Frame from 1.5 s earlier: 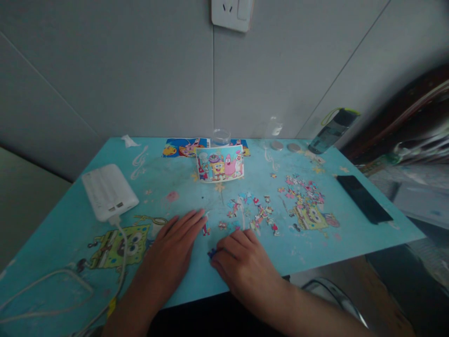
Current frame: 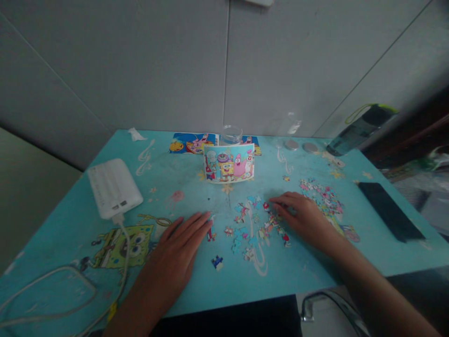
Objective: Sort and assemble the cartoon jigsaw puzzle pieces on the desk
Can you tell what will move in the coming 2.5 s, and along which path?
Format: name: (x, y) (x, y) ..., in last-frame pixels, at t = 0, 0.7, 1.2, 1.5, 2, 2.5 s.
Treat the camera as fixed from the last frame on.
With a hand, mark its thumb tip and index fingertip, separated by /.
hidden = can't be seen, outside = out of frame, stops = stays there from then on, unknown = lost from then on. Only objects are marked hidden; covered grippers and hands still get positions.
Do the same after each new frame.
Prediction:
red-pink puzzle piece: (266, 206) (257, 214) (212, 242) (212, 237) hidden hidden
left hand: (191, 244)/(213, 225) (192, 243)/(215, 223) (206, 246)/(216, 225) (199, 245)/(216, 225) (204, 239)/(214, 223) (209, 242)/(214, 226)
right hand: (276, 206)/(269, 204) (260, 214)/(258, 216) (221, 244)/(216, 246) (215, 243)/(216, 247) (209, 259)/(212, 243) (218, 268)/(214, 256)

